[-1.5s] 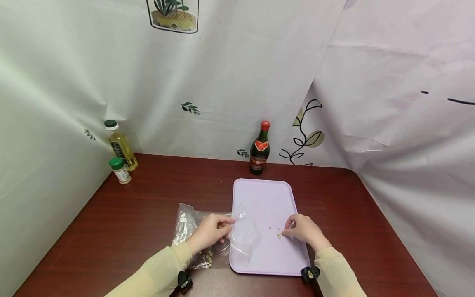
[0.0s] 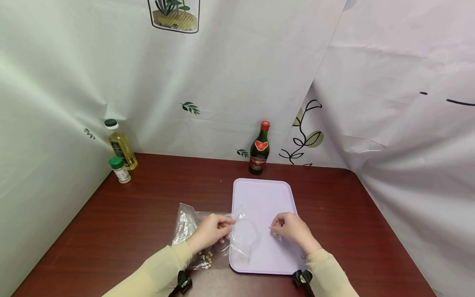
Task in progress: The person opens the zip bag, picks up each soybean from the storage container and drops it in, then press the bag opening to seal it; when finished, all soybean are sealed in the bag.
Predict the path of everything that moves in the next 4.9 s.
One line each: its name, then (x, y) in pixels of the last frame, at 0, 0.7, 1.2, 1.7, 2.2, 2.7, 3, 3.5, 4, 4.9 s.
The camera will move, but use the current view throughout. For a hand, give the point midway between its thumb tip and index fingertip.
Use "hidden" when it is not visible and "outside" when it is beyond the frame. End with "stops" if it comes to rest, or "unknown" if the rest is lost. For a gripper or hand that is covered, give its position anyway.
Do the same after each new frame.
soybean: (270, 229) (257, 232) hidden hidden hidden hidden hidden hidden hidden hidden
right hand: (272, 232) (255, 234) (255, 231) (261, 229) (265, 229) (272, 227) (278, 232) (279, 235) (279, 236) (274, 231)

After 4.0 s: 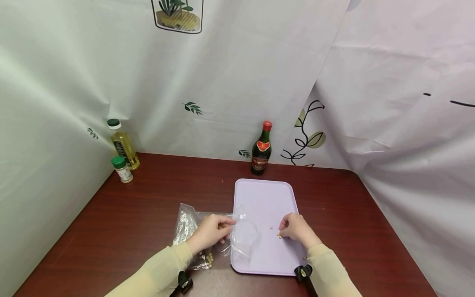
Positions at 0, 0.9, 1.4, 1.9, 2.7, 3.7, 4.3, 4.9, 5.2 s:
soybean: (281, 231) (276, 229) (265, 229) (262, 230) hidden hidden hidden hidden hidden
soybean: (272, 229) (272, 229) hidden hidden hidden (271, 230) (265, 226) (260, 231) (260, 232)
right hand: (280, 237) (275, 232) (265, 233) (260, 233) (269, 226) (271, 232) (264, 229) (258, 234) (258, 235)

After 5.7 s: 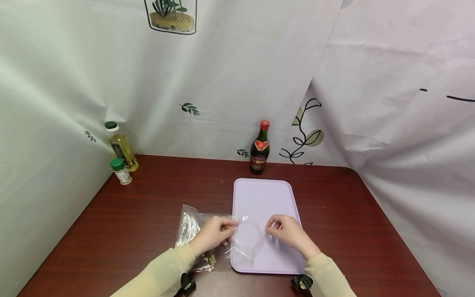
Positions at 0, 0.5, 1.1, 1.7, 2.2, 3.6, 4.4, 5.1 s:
soybean: hidden hidden hidden hidden (303, 258) (283, 241) (262, 236) (249, 227)
right hand: (265, 233) (274, 236) (286, 244) (299, 252) (304, 261) (283, 245) (260, 240) (262, 229)

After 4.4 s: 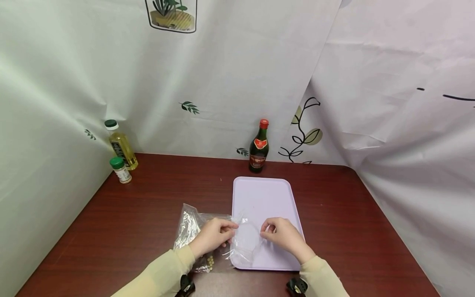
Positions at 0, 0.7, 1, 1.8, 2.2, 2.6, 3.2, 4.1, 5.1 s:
soybean: (261, 233) (249, 224) stops
soybean: (281, 231) (281, 231) (281, 231) (281, 231) (281, 231) (280, 231) (280, 230) (263, 228) hidden
right hand: (260, 237) (262, 227) (270, 221) (282, 231) (281, 235) (281, 234) (280, 233) (261, 231) (264, 228)

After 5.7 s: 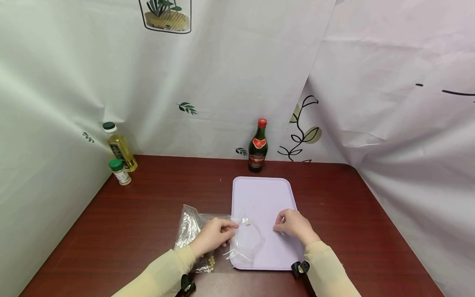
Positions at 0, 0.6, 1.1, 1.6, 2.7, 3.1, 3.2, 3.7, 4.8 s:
right hand: (275, 232) (278, 233) (272, 231) (266, 231) (264, 229) (271, 229) (273, 230) (280, 238) (270, 237)

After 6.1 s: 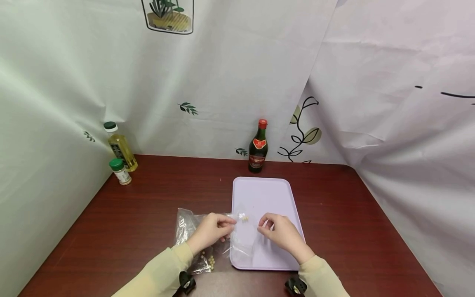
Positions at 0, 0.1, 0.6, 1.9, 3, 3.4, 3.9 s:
clear plastic zip bag: (215, 238) (214, 238) (211, 237) (219, 245) (218, 248) stops
left hand: (230, 229) (230, 226) (226, 221) (218, 209) (213, 194) (214, 197) (212, 202)
right hand: (256, 232) (257, 232) (247, 248) (252, 222) (248, 227) stops

